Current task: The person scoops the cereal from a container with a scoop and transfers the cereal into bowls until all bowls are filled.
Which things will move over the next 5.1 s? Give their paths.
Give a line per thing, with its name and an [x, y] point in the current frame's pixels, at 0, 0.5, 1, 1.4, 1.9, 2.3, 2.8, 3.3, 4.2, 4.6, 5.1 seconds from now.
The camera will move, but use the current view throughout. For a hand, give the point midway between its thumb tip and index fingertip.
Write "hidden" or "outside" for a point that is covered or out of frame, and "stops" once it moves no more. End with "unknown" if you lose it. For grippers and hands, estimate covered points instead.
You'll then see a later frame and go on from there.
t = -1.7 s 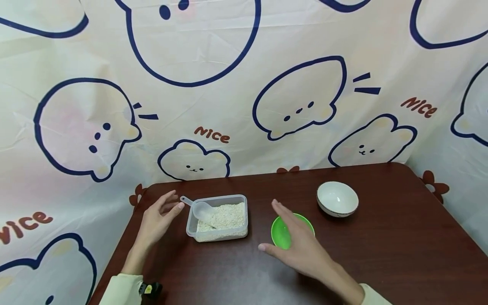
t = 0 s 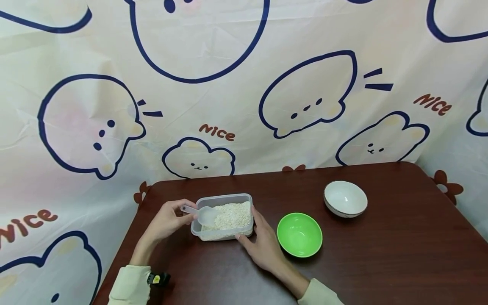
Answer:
translucent plastic scoop: [203, 215] [203, 218] [203, 216] [203, 216] [206, 214] [216, 214] [212, 212] [206, 207] [206, 201] [223, 199] [253, 203]
left hand: [193, 213] [195, 218] [193, 216] [194, 217] [197, 214] [208, 214] [202, 212] [190, 207] [189, 202] [206, 201] [236, 203]

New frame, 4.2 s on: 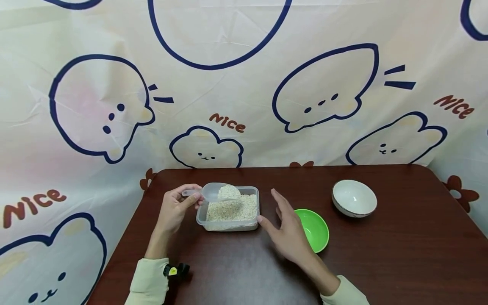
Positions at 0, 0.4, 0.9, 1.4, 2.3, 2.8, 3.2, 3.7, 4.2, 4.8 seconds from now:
translucent plastic scoop: [213, 192] [230, 192] [261, 198] [284, 208] [289, 214] [286, 212] [265, 197] [232, 184] [214, 190] [207, 195]
left hand: [196, 193] [214, 193] [244, 196] [268, 205] [277, 213] [274, 210] [251, 197] [216, 185] [200, 190] [192, 194]
right hand: [261, 203] [285, 206] [313, 214] [316, 225] [309, 230] [314, 227] [310, 218] [279, 212] [255, 214] [248, 214]

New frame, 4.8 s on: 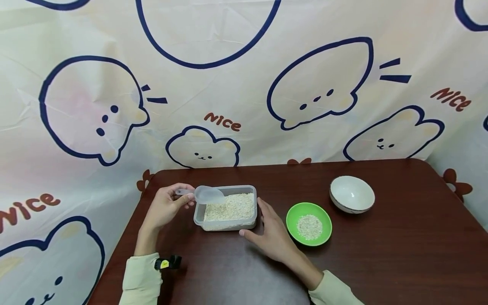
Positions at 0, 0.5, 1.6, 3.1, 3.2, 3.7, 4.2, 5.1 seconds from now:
translucent plastic scoop: [204, 195] [209, 196] [227, 201] [217, 189] [219, 187] [239, 186] [266, 191] [287, 204]
left hand: [189, 194] [196, 195] [217, 199] [200, 187] [202, 187] [221, 185] [248, 188] [271, 200]
right hand: [245, 213] [245, 210] [246, 209] [253, 203] [254, 202] [274, 198] [302, 203] [316, 222]

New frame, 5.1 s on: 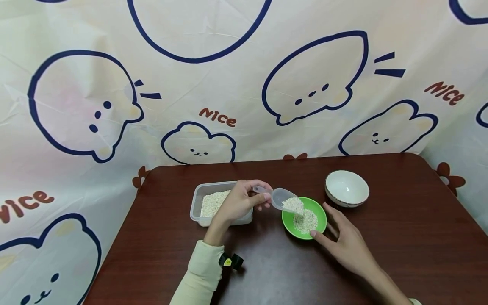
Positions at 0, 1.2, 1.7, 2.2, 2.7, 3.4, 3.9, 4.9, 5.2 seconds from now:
translucent plastic scoop: [282, 199] [281, 203] [277, 199] [242, 189] [211, 191] [199, 197] [200, 203] [217, 206] [217, 207]
left hand: [267, 195] [268, 200] [261, 196] [225, 187] [195, 189] [182, 196] [186, 200] [210, 204] [210, 204]
right hand: [311, 217] [311, 221] [310, 221] [307, 212] [284, 209] [255, 211] [243, 211] [241, 207] [241, 206]

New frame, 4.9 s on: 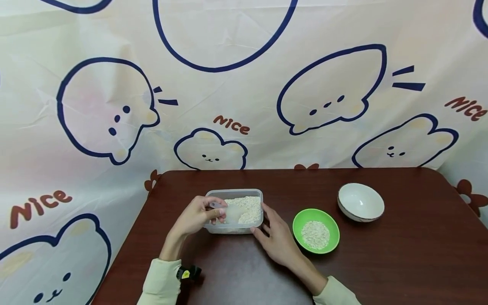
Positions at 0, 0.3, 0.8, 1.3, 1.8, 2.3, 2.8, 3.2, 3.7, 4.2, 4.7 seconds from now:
translucent plastic scoop: [227, 213] [227, 213] [226, 211] [224, 205] [218, 199] [218, 193] [245, 192] [265, 196] [288, 204] [294, 211] [297, 215]
left hand: [221, 210] [221, 210] [218, 208] [211, 202] [201, 196] [201, 191] [227, 190] [247, 193] [271, 199] [279, 205] [282, 210]
right hand: [252, 214] [252, 214] [253, 214] [254, 212] [256, 211] [260, 207] [284, 209] [306, 213] [325, 219] [321, 229] [320, 232]

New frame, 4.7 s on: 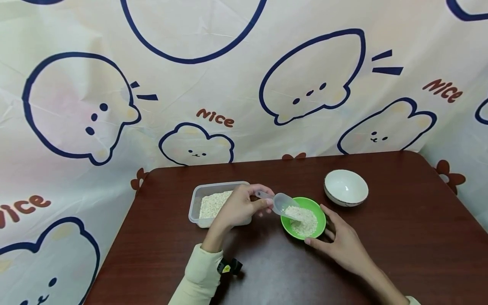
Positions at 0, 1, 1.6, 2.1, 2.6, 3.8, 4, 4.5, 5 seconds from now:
translucent plastic scoop: [283, 205] [280, 202] [257, 189] [223, 185] [204, 190] [201, 206] [212, 206] [219, 205] [219, 205]
left hand: [269, 202] [265, 199] [238, 186] [205, 184] [187, 189] [191, 204] [200, 204] [210, 204] [210, 204]
right hand: [307, 221] [308, 221] [305, 211] [278, 207] [260, 210] [240, 208] stops

